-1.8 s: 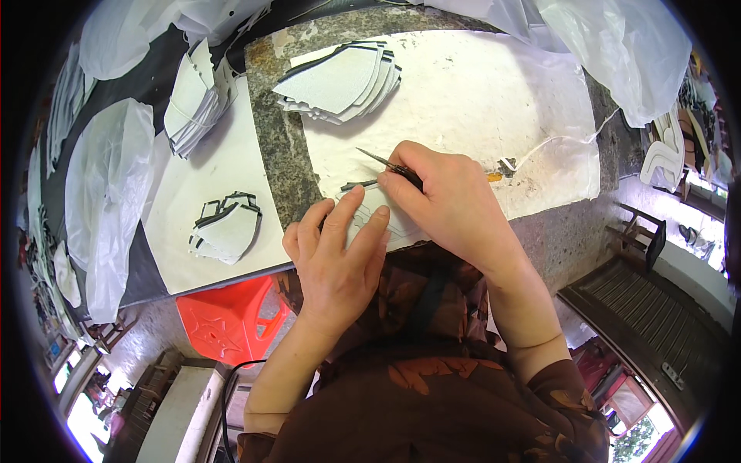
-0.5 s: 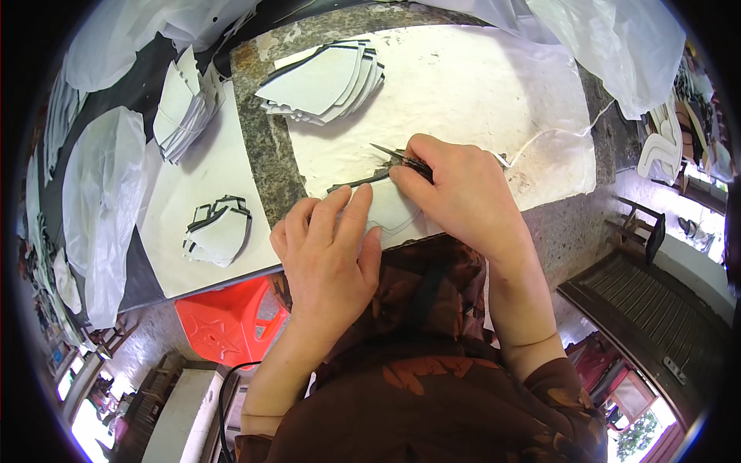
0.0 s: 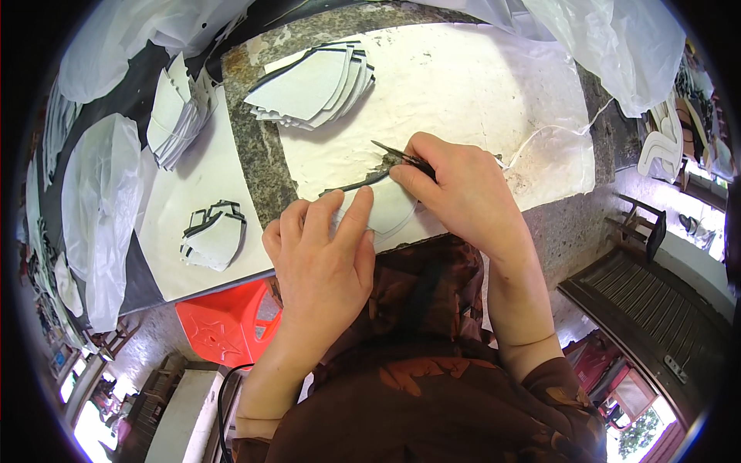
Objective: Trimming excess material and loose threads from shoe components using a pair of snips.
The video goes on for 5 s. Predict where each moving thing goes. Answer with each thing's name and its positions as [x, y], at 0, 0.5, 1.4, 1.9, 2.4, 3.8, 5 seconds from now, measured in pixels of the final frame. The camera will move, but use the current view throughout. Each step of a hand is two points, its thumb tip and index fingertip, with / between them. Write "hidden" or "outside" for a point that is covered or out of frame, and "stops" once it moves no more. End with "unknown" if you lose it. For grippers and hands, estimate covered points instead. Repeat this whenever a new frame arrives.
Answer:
black-handled thread snips: [411, 161] [408, 156] [427, 173] [435, 179] [433, 197] [430, 227] [452, 200]
pale grey shoe piece with black edge: [382, 206] [385, 207] [381, 205] [380, 207] [391, 234] [392, 257] [410, 260]
thin white tape strip: [536, 132] [534, 133] [545, 130] [545, 138] [550, 139] [545, 146] [553, 152]
left hand: [362, 236]/[364, 193] [360, 236]/[373, 189] [359, 233]/[356, 177] [360, 231]/[363, 188] [391, 235]/[381, 221] [393, 246]/[400, 212] [402, 256]/[391, 247]
right hand: [399, 169]/[419, 167] [396, 164]/[416, 161] [414, 189]/[412, 166] [413, 190]/[432, 176] [414, 218]/[418, 194] [427, 236]/[416, 212] [423, 231]/[427, 237]

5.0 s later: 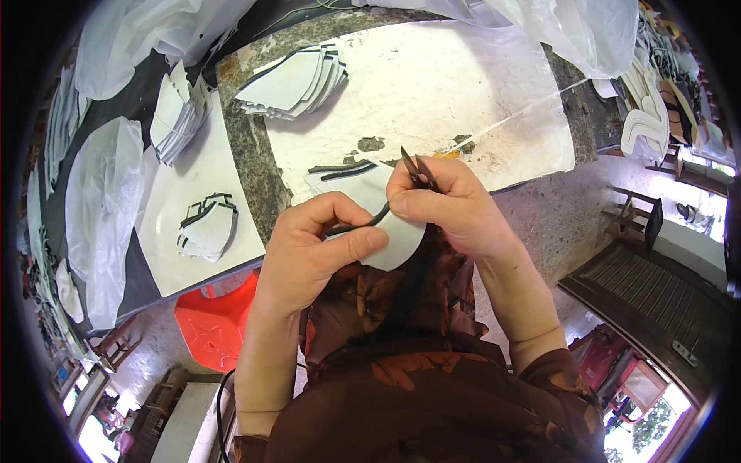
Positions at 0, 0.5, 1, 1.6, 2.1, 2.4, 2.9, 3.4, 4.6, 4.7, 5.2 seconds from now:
black-handled thread snips: [418, 174] [429, 190] [382, 274] [416, 206] [346, 178] [344, 179] [342, 180] [358, 163] [379, 166] [381, 167] [389, 163]
pale grey shoe piece with black edge: [388, 240] [234, 230] [204, 234] stops
pale grey shoe piece with black edge: [357, 189] [357, 189] [357, 189] [357, 189] [357, 189] [357, 189] [330, 202] [343, 198] [358, 200] stops
thin white tape strip: [509, 118] [487, 130] [480, 144] [500, 140] [486, 141] [486, 142] [487, 140] [496, 136] [504, 131] [505, 131] [508, 128]
left hand: [378, 233]/[368, 226] [223, 232]/[226, 221] [315, 253]/[322, 211] [338, 236]/[334, 220] [343, 236]/[344, 209] [344, 237]/[345, 210] [340, 230]/[341, 209] [341, 230]/[339, 202] [343, 220]/[345, 187] [342, 221]/[348, 187] [335, 226]/[360, 186]
right hand: [392, 204]/[398, 211] [402, 205]/[396, 215] [382, 280]/[352, 269] [377, 218]/[381, 212] [344, 189]/[352, 182] [345, 187]/[354, 180] [342, 188]/[353, 180] [361, 170]/[371, 166] [380, 173]/[390, 171] [382, 173]/[392, 172] [387, 171]/[401, 167]

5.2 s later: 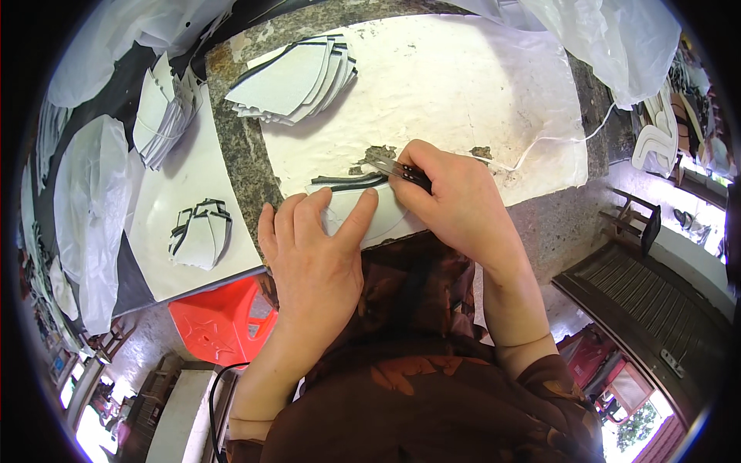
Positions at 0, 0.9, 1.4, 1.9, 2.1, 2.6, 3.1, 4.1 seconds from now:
black-handled thread snips: [401, 170] [406, 154] [412, 170] [422, 181] [403, 182] [417, 189] [428, 204] [400, 225]
pale grey shoe piece with black edge: [373, 213] [375, 208] [369, 213] [372, 222] [376, 224] [362, 227] [356, 247] [373, 256]
thin white tape strip: [533, 144] [536, 142] [538, 143] [537, 142] [524, 128] [534, 139] [548, 154] [535, 139]
left hand: [339, 236]/[368, 195] [346, 229]/[360, 182] [344, 224]/[338, 190] [365, 223]/[353, 201] [371, 212]/[351, 204] [340, 236]/[349, 169] [360, 229]/[358, 220] [376, 233]/[383, 206]
right hand: [399, 179]/[413, 175] [397, 169]/[410, 163] [399, 196]/[403, 174] [401, 209]/[408, 197] [397, 201]/[405, 184] [399, 210]/[398, 205] [411, 220]/[391, 206] [408, 239]/[385, 205]

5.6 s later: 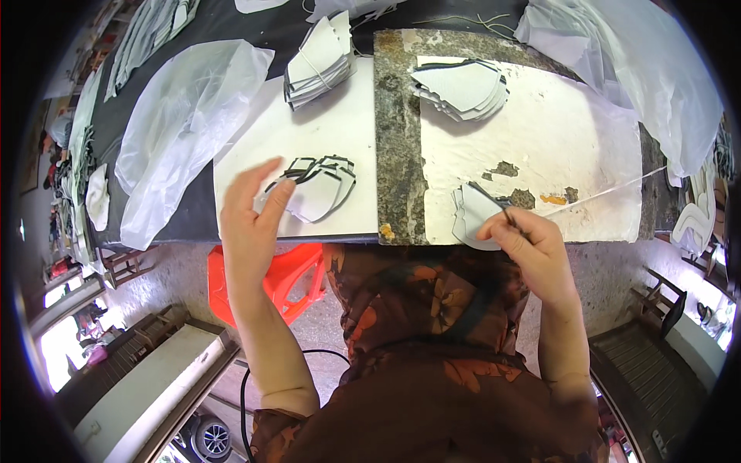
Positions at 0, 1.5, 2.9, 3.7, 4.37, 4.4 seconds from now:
black-handled thread snips: [512, 220] [531, 217] [467, 207] [477, 195] stops
pale grey shoe piece with black edge: [480, 215] [484, 218] [454, 221] [464, 225] stops
thin white tape strip: [596, 194] [599, 180] [583, 185] [588, 180] stops
left hand: [294, 188]/[294, 178] [454, 253]/[467, 214] [443, 255]/[454, 233] [446, 252]/[450, 231] [454, 247]/[452, 210] [454, 246]/[452, 210]
right hand: [494, 226]/[485, 239] [512, 218]/[511, 218] [462, 211]/[469, 209] [473, 203]/[481, 203] stops

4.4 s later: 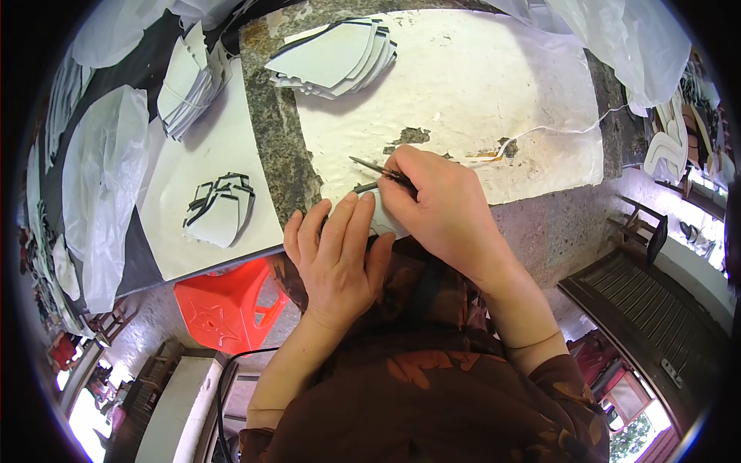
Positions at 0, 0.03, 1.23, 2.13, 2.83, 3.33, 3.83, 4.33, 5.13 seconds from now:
black-handled thread snips: [388, 174] [388, 173] [416, 163] [429, 152] [435, 144] [432, 144] [432, 142] [459, 161] [426, 178]
pale grey shoe piece with black edge: [381, 214] [381, 214] [397, 210] [402, 205] [404, 206] [407, 205] [408, 201] [404, 205] [381, 220]
thin white tape strip: [533, 130] [533, 130] [539, 121] [540, 119] [544, 118] [544, 118] [550, 118] [562, 130] [561, 121]
left hand: [381, 234]/[365, 197] [380, 233]/[365, 197] [371, 225]/[385, 195] [375, 225]/[395, 190] [372, 225]/[398, 188] [372, 222]/[409, 180] [379, 219]/[407, 175] [390, 223]/[376, 183] [368, 190]/[369, 185]
right hand: [390, 180]/[400, 177] [390, 180]/[400, 178] [414, 177]/[428, 172] [423, 164]/[441, 159] [424, 167]/[443, 157] [426, 164]/[444, 160] [423, 163]/[444, 154] [438, 183]/[447, 172] [458, 177]/[430, 163]

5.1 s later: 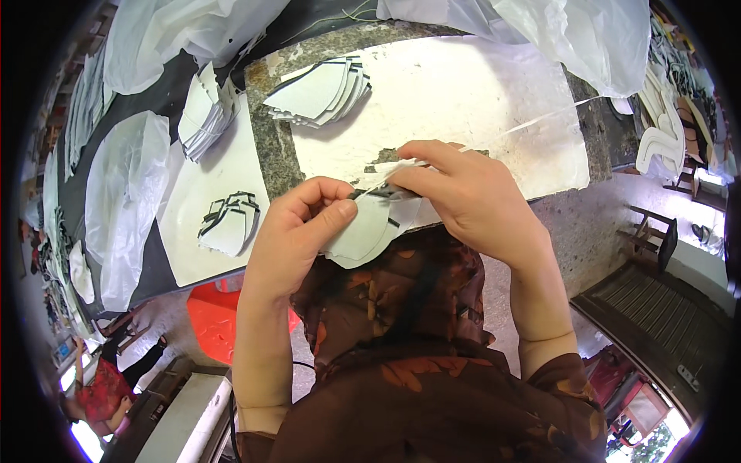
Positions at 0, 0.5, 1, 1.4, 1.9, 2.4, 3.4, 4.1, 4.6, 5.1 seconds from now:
black-handled thread snips: [401, 191] [401, 195] [396, 191] [429, 171] [418, 173] [416, 176] [423, 165] [416, 164] [417, 152] [441, 144]
pale grey shoe piece with black edge: [362, 229] [379, 231] [379, 225] [381, 221] [393, 215] [388, 211] [385, 211] [386, 209] [390, 209] [381, 194]
left hand: [350, 203]/[354, 200] [375, 203]/[382, 193] [374, 197]/[382, 189] [375, 195]/[380, 187] [382, 196]/[379, 184] [374, 191]/[368, 190] [363, 181]/[368, 190] [376, 192]/[372, 189] [380, 195]/[373, 189] [359, 212]/[352, 158]
right hand: [430, 189]/[402, 177] [405, 205]/[394, 177] [400, 201]/[388, 167] [403, 199]/[409, 177] [400, 194]/[402, 187] [396, 193]/[393, 186] [397, 186]/[394, 182] [395, 186]/[394, 182] [403, 169]/[396, 179] [408, 159]/[405, 154]

